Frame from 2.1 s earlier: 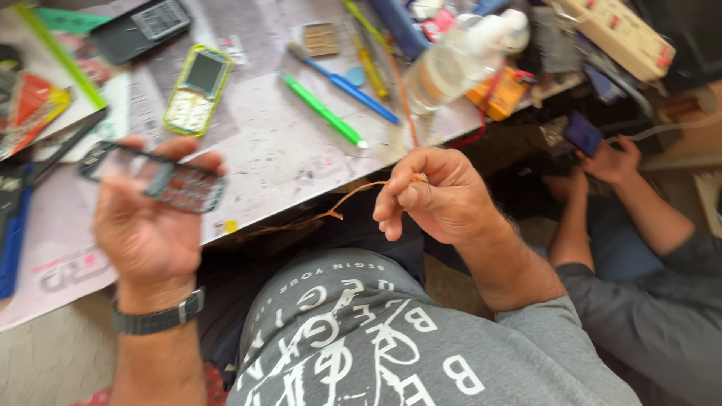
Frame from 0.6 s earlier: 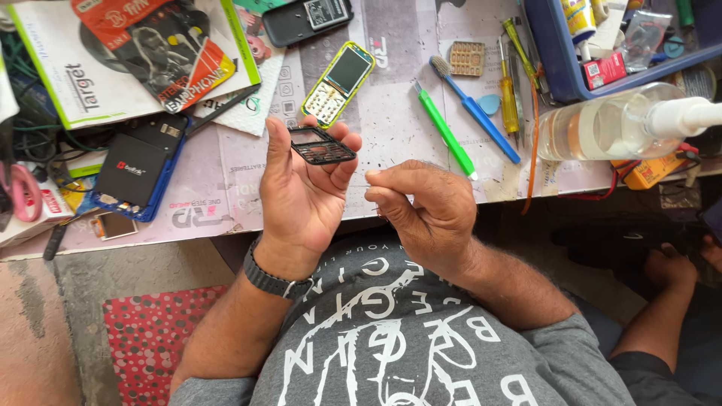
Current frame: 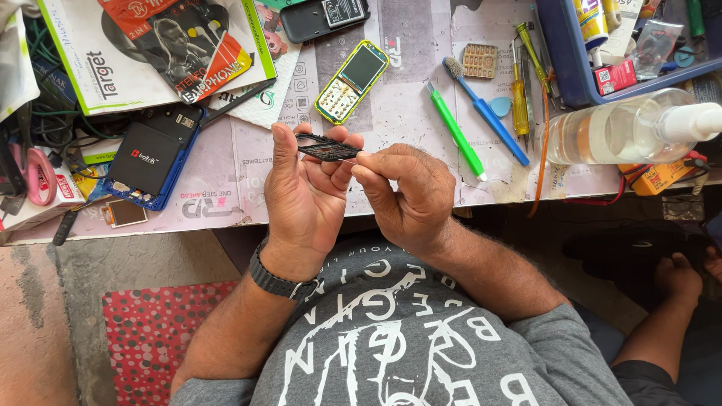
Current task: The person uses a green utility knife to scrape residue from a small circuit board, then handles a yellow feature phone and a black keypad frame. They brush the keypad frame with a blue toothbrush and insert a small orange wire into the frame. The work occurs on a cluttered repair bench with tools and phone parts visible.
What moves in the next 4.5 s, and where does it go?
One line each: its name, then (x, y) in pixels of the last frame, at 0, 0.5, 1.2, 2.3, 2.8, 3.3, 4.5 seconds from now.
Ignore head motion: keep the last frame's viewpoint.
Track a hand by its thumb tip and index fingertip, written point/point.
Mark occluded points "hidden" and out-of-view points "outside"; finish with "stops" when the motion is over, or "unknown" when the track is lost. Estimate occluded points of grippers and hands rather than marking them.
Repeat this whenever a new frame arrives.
black phone keypad frame: (327, 148) (295, 145) (295, 176) (319, 160) (315, 158) (292, 163) (303, 166)
small orange wire: hidden hidden (377, 217) hidden (373, 206) (379, 212) (391, 220)
left hand: (272, 133)/(305, 130) (259, 142)/(263, 118) (306, 215)/(233, 147) (272, 150)/(300, 133) (279, 153)/(293, 132) (293, 191)/(238, 133) (315, 191)/(257, 143)
right hand: (353, 171)/(366, 161) (351, 171)/(361, 158) (372, 198)/(372, 196) (367, 193)/(368, 177) (369, 184)/(372, 174) (376, 182)/(378, 174) (379, 183)/(374, 181)

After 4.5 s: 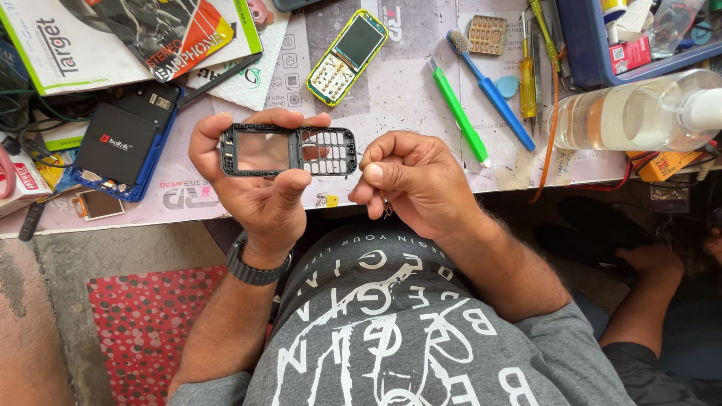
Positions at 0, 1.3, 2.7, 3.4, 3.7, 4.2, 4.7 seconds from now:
black phone keypad frame: (288, 150) (321, 179) (304, 148) (300, 150) (298, 149) (294, 148) (256, 170)
small orange wire: (386, 208) (371, 179) (333, 214) (332, 215) (336, 215) (340, 214) (344, 220)
left hand: (301, 178)/(234, 124) (352, 166)/(310, 122) (264, 114)/(283, 115) (257, 114)/(273, 117) (255, 115)/(271, 116) (260, 117)/(261, 110) (269, 169)/(181, 136)
right hand: (372, 167)/(367, 165) (368, 149)/(372, 138) (338, 194)/(343, 178) (335, 190)/(337, 181) (337, 192)/(339, 181) (339, 190)/(342, 180) (344, 201)/(350, 197)

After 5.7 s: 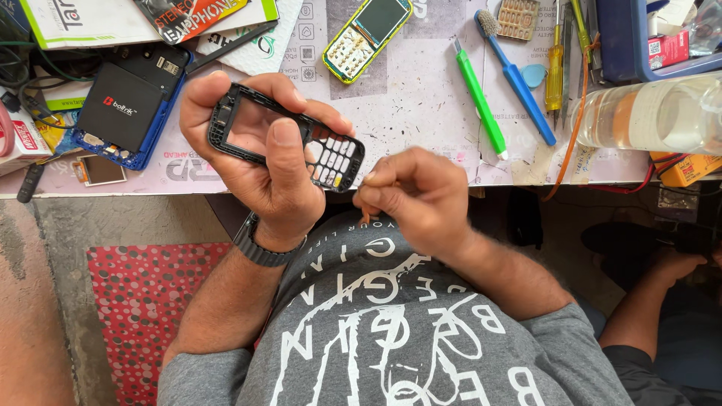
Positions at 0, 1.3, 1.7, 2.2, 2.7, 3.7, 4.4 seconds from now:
black phone keypad frame: (287, 139) (290, 124) (292, 122) (296, 117) (314, 128) (283, 116) (289, 129)
small orange wire: (365, 212) hidden hidden (353, 217) (348, 216) hidden (364, 225)
left hand: (287, 122)/(224, 87) (284, 97)/(240, 65) (280, 97)/(238, 69) (273, 87)/(243, 63) (274, 79)/(290, 87) (258, 82)/(240, 59) (277, 108)/(236, 75)
right hand: (369, 191)/(376, 178) (362, 185)/(363, 189) (364, 177)/(365, 178) (367, 173)/(366, 183) (346, 179)/(347, 180) (348, 175)/(348, 169) (358, 179)/(359, 178)

